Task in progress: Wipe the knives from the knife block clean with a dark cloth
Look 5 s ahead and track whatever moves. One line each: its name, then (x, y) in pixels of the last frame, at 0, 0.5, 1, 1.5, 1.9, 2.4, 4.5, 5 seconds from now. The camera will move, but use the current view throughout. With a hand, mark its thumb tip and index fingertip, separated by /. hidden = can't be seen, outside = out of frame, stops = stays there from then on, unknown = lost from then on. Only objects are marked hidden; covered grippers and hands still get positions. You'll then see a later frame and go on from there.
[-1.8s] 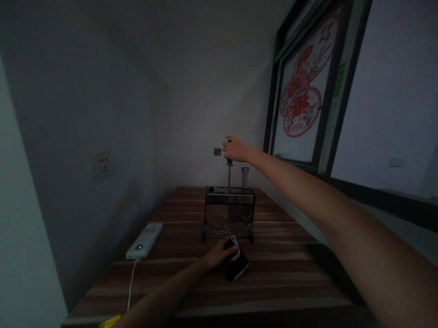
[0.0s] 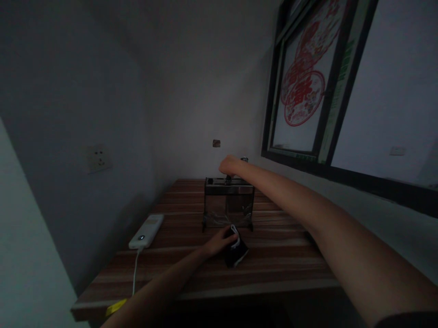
black-handled knife: (229, 178) (230, 168) stops
steel cleaver: (244, 160) (244, 160) (244, 160) (244, 160) (244, 160) (244, 160) (254, 175) (245, 162)
dark cloth with white edging: (235, 249) (236, 248) (236, 237) (233, 238) (230, 240) (229, 238) (234, 233) (235, 233)
left hand: (237, 236)/(238, 233) (237, 235)/(237, 233) (229, 226)/(231, 224) (227, 230)/(231, 224) (225, 230)/(230, 220) (229, 227)/(230, 220) (246, 171)/(246, 171) (242, 145)/(240, 146)
right hand: (223, 177)/(224, 176) (218, 169)/(213, 165) (237, 206)/(238, 207) (240, 222)/(236, 220) (235, 234)/(231, 226) (235, 233)/(232, 227) (238, 234)/(236, 225) (240, 232)/(238, 224)

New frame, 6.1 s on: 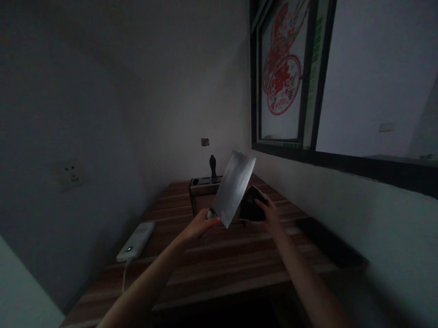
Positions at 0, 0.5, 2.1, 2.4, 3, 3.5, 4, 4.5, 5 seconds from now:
steel cleaver: (232, 190) (228, 199) (226, 197) stops
dark cloth with white edging: (252, 205) (259, 204) (218, 215) (217, 216) (218, 215) (219, 213) (219, 214) (222, 209) (220, 210)
left hand: (222, 217)/(213, 226) (221, 227)/(219, 229) (218, 233)/(216, 229) unknown
right hand: (257, 201)/(258, 195) (264, 199)/(267, 194) (215, 230)/(204, 222) (214, 237)/(204, 224) (210, 240)/(203, 221) (220, 231)/(207, 217) (222, 229)/(210, 221) (219, 227)/(209, 215) (218, 227)/(209, 216)

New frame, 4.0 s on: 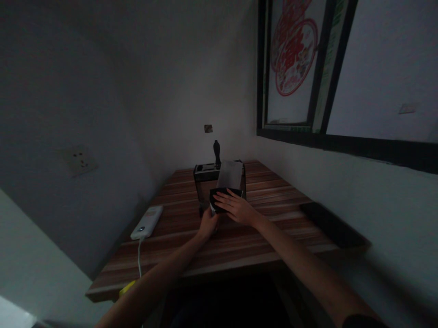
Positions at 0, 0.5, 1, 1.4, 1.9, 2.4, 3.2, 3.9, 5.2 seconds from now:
steel cleaver: (229, 181) (230, 179) (229, 179) (224, 196) (225, 190) (228, 171) (227, 181) hidden (227, 181)
dark cloth with white edging: (224, 198) (226, 194) (225, 194) (229, 176) (232, 163) (225, 184) (221, 198) (226, 173) (222, 198)
right hand: (227, 212)/(215, 204) (223, 210)/(214, 199) (222, 210)/(213, 199) (224, 189)/(217, 177) (224, 173)/(219, 162) (221, 199)/(213, 188) (217, 215)/(209, 204) (221, 185)/(216, 174) (218, 215)/(210, 204)

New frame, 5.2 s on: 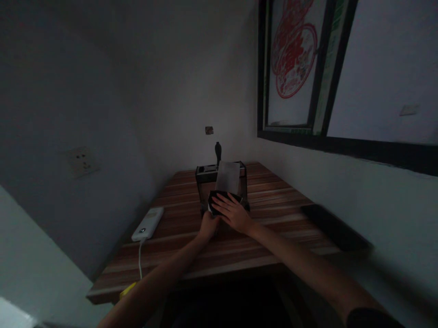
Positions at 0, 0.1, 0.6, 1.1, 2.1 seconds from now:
steel cleaver: (228, 182) (228, 183) (228, 183) (228, 174) (226, 192)
dark cloth with white edging: (223, 200) (223, 199) (223, 199) (226, 188) (229, 166)

